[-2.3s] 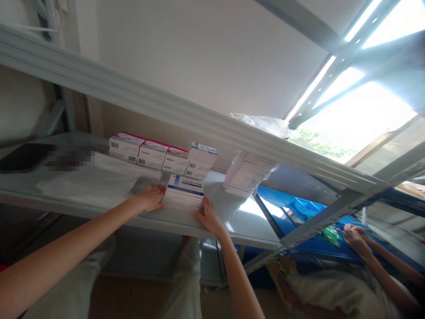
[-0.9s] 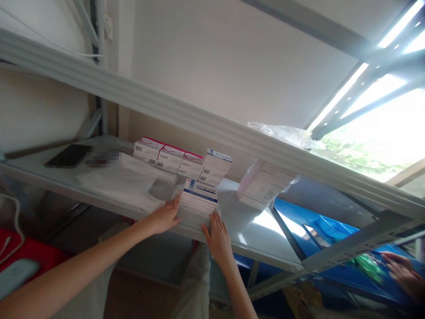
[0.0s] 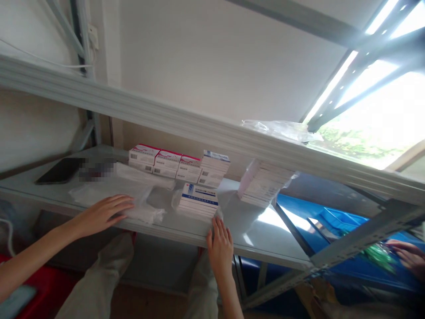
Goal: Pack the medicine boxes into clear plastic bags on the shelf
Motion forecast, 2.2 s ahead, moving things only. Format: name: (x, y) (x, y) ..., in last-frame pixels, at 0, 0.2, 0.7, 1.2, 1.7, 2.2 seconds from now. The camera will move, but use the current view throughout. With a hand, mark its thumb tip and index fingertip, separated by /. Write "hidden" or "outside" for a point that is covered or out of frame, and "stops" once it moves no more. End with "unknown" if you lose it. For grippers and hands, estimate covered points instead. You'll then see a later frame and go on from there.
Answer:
left hand: (124, 216)/(134, 207) (126, 217)/(135, 203) (118, 218)/(132, 202) (102, 210)/(114, 195) (106, 204)/(122, 205) (111, 205)/(125, 207)

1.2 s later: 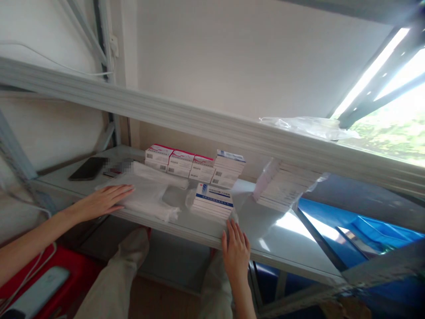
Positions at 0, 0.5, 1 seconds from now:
left hand: (123, 205)/(133, 192) (126, 201)/(139, 202) (130, 201)/(142, 204)

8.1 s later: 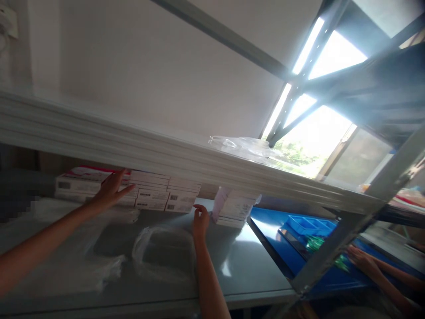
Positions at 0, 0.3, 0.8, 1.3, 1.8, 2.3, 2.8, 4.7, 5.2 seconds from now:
clear plastic bag: (165, 254) (169, 255) (175, 245) (178, 245) (174, 242) (183, 256) (173, 261) (154, 253) (170, 246)
right hand: (196, 211)/(191, 207) (140, 241)/(146, 230) (150, 244)/(142, 241) unknown

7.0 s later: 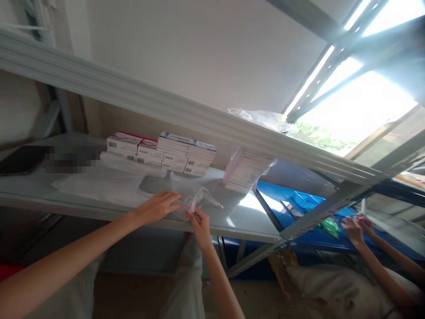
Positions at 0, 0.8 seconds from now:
left hand: (172, 206)/(176, 207) (159, 194)/(162, 196)
right hand: (188, 210)/(184, 207) (208, 208)/(202, 208)

